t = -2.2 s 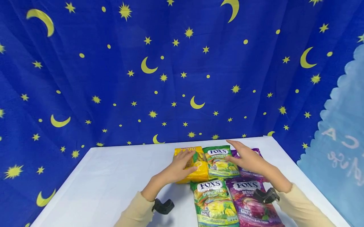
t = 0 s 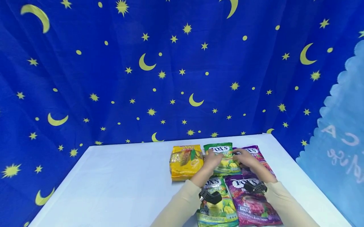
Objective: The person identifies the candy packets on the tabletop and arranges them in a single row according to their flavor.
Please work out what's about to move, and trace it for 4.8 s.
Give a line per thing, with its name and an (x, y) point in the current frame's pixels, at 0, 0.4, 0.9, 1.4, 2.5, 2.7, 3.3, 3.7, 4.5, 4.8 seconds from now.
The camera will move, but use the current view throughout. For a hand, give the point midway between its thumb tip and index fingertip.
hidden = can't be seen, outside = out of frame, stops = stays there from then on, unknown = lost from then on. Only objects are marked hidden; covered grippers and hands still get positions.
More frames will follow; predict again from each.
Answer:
green Fox's Spring Tea candy packet: (222, 159) (225, 158) (223, 158) (218, 162) (194, 162) (188, 161) (169, 160) (159, 160) (141, 164) (137, 167)
left hand: (215, 151) (214, 151) (210, 153) (203, 157) (179, 160) (174, 159) (155, 157) (144, 158) (126, 162) (121, 164)
right hand: (232, 156) (235, 154) (234, 153) (230, 158) (208, 157) (201, 157) (182, 153) (171, 155) (152, 161) (149, 166)

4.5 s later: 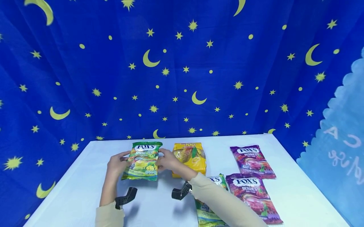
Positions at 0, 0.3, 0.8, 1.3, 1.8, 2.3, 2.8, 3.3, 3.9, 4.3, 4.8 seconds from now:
green Fox's Spring Tea candy packet: (143, 161) (139, 164) (134, 165) stops
left hand: (128, 158) (123, 160) (116, 162) (119, 163) (121, 163) (121, 164) (126, 157) (148, 155) (174, 172) (190, 190) (193, 193)
right hand: (154, 158) (150, 163) (144, 164) (147, 165) (147, 165) (147, 166) (144, 172) (154, 180) (184, 178) (203, 176) (217, 182)

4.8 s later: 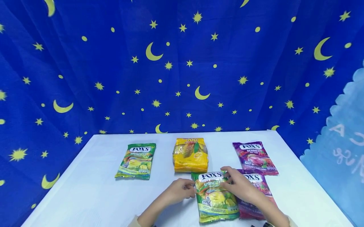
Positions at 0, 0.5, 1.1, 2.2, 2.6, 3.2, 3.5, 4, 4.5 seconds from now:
green Fox's Spring Tea candy packet: (215, 196) (215, 196) (216, 197) (211, 203) (203, 200) (187, 180) (181, 170) (169, 162) (162, 158)
left hand: (194, 188) (195, 188) (196, 189) (193, 194) (185, 189) (172, 171) (167, 162) (157, 155) (149, 152)
right hand: (218, 178) (225, 183) (225, 186) (223, 193) (215, 188) (199, 170) (193, 162) (181, 156) (174, 154)

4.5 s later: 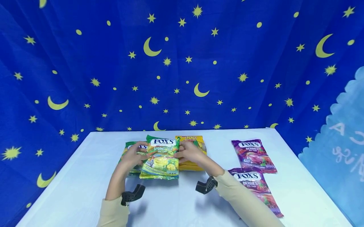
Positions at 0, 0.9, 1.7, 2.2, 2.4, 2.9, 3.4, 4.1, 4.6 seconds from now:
yellow Lot 100 mango candy packet: (191, 152) (191, 152) (191, 152) (191, 152) (191, 152) (191, 152) (191, 152) (191, 152) (202, 153)
left hand: (147, 150) (142, 150) (148, 156) (147, 156) (147, 156) (148, 155) (149, 154) (167, 146) (179, 152)
right hand: (172, 152) (168, 151) (175, 152) (174, 153) (174, 154) (175, 155) (174, 153) (195, 144) (209, 145)

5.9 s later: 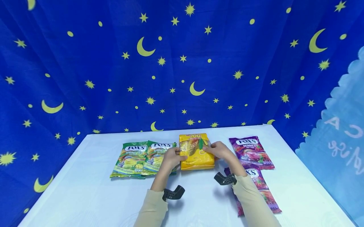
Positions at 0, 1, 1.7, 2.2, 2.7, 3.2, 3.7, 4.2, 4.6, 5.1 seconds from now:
yellow Lot 100 mango candy packet: (196, 151) (196, 152) (199, 153) (199, 155) (198, 155) (196, 157) (191, 154) stops
right hand: (206, 149) (206, 149) (209, 151) (208, 152) (207, 152) (207, 152) (201, 148) stops

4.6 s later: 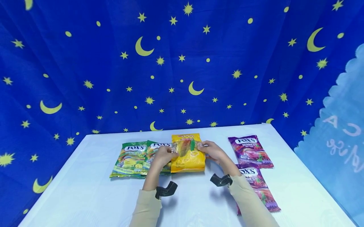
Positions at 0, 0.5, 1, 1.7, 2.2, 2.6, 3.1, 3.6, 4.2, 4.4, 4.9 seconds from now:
purple Fox's Berries candy packet: (254, 188) (254, 188) (254, 188) (254, 188) (254, 188) (251, 191) (246, 189) (240, 189) (231, 189) (228, 184) (218, 176)
left hand: (175, 155) (175, 156) (176, 149) (209, 171) (224, 184) (226, 184) (228, 183) (224, 183) (216, 181) (213, 176) (203, 169)
right hand: (197, 147) (198, 148) (203, 154) (227, 161) (248, 166) unknown

